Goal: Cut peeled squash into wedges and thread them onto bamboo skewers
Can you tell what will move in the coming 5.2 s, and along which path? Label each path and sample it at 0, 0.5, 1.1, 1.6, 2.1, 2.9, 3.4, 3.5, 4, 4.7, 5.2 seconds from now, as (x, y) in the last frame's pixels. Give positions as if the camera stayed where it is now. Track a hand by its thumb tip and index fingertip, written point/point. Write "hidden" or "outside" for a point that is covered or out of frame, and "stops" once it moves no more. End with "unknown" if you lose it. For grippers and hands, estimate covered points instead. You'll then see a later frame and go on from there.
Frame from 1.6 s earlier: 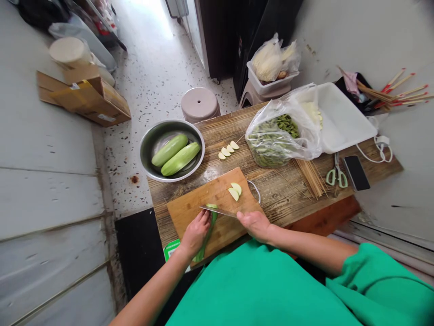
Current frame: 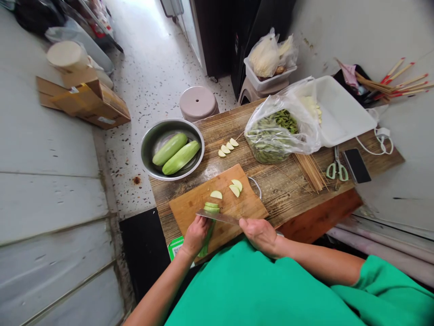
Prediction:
kitchen knife: (222, 217) (221, 217) (219, 214) (220, 218) (219, 216) (218, 221) (218, 219) (218, 219) (218, 220) (220, 220) (218, 225)
left hand: (211, 224)/(214, 219) (210, 224)/(214, 219) (210, 224)/(215, 216) (208, 229)/(214, 221) (207, 228)/(214, 219) (208, 230)/(214, 222) (207, 228)/(213, 220) (207, 229)/(213, 220) (206, 233)/(213, 223) (205, 215)/(208, 215) (204, 234)/(210, 226)
right hand: (246, 227)/(244, 227) (246, 228)/(243, 228) (241, 222)/(238, 222) (245, 230)/(242, 230) (243, 227)/(239, 225) (244, 232)/(239, 231) (241, 229)/(238, 227) (240, 228)/(237, 226) (241, 230)/(238, 228) (242, 230)/(241, 230) (244, 237)/(240, 236)

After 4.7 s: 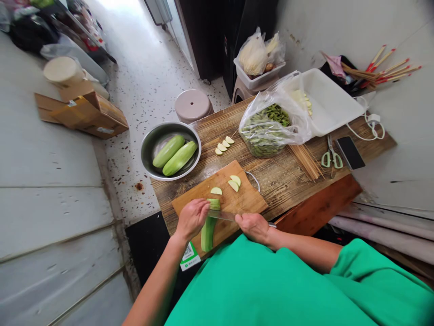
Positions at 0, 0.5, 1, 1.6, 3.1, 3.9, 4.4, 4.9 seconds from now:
kitchen knife: (221, 215) (219, 219) (220, 218) (220, 216) (216, 221) (221, 222) (216, 224) (216, 224)
left hand: (205, 209)/(208, 209) (207, 229)/(212, 220) (208, 229)/(214, 221) (205, 225)/(207, 216) (208, 231)/(214, 222) (214, 210)/(209, 219) (207, 235)/(213, 227) (206, 232)/(213, 223)

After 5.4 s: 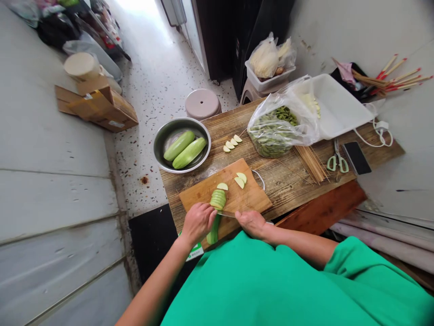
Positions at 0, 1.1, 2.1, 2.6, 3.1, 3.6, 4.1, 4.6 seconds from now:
left hand: (216, 216)/(215, 215) (211, 228)/(218, 221) (212, 227)/(218, 220) (212, 222)/(214, 215) (202, 223)/(204, 217) (210, 230)/(216, 222) (211, 228)/(213, 221) (219, 217)/(214, 219)
right hand: (242, 218)/(240, 217) (244, 224)/(242, 225) (243, 222)/(240, 221) (243, 221)/(241, 221) (243, 223)/(242, 225) (242, 225)/(241, 227) (240, 223)/(238, 221) (241, 222)/(241, 224)

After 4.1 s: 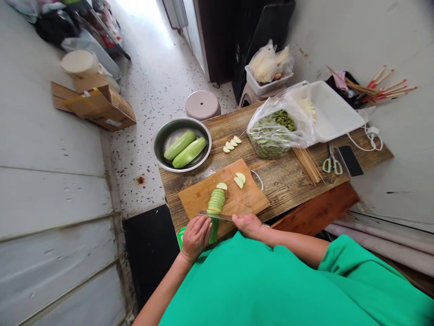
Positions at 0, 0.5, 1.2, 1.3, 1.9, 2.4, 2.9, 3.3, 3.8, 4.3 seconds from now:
left hand: (211, 225)/(213, 218) (220, 214)/(214, 217) (210, 232)/(216, 224) (210, 232)/(216, 224) (211, 232)/(217, 224) (210, 231)/(217, 224) (218, 211)/(212, 220) (205, 220)/(205, 218) (211, 232)/(217, 226) (211, 232)/(216, 224)

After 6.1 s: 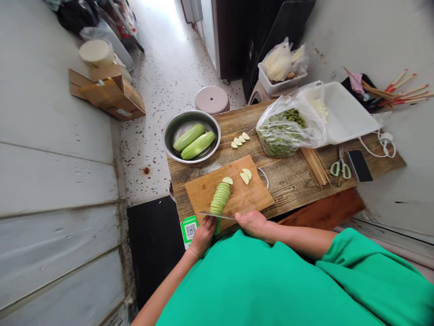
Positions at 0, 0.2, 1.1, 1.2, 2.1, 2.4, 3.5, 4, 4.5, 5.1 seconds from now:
left hand: (213, 227)/(219, 219) (214, 227)/(220, 221) (212, 232)/(216, 225) (215, 230)/(220, 223) (214, 230)/(218, 224) (220, 214)/(217, 219) (214, 232)/(219, 224) (220, 220)/(218, 224) (207, 236)/(208, 231) (215, 234)/(217, 227)

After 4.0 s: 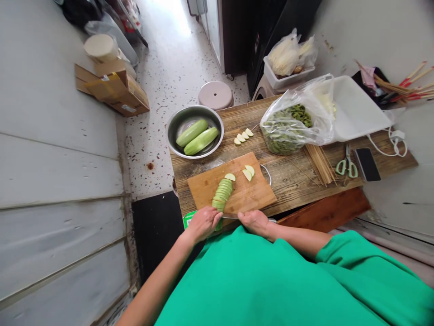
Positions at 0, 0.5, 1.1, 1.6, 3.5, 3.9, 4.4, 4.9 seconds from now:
kitchen knife: (227, 216) (225, 220) (223, 220) (225, 218) (225, 223) (224, 226) (224, 225) (223, 230)
left hand: (222, 216)/(219, 220) (208, 231)/(209, 227) (216, 229)/(219, 222) (216, 229)/(219, 223) (218, 234)/(222, 224) (218, 235)/(222, 226) stops
right hand: (244, 218)/(243, 218) (247, 223)/(246, 224) (246, 223)/(245, 224) (246, 222)/(243, 220) (248, 227)/(246, 226) (248, 230)/(245, 229) (247, 229)/(244, 227) (246, 234)/(245, 233)

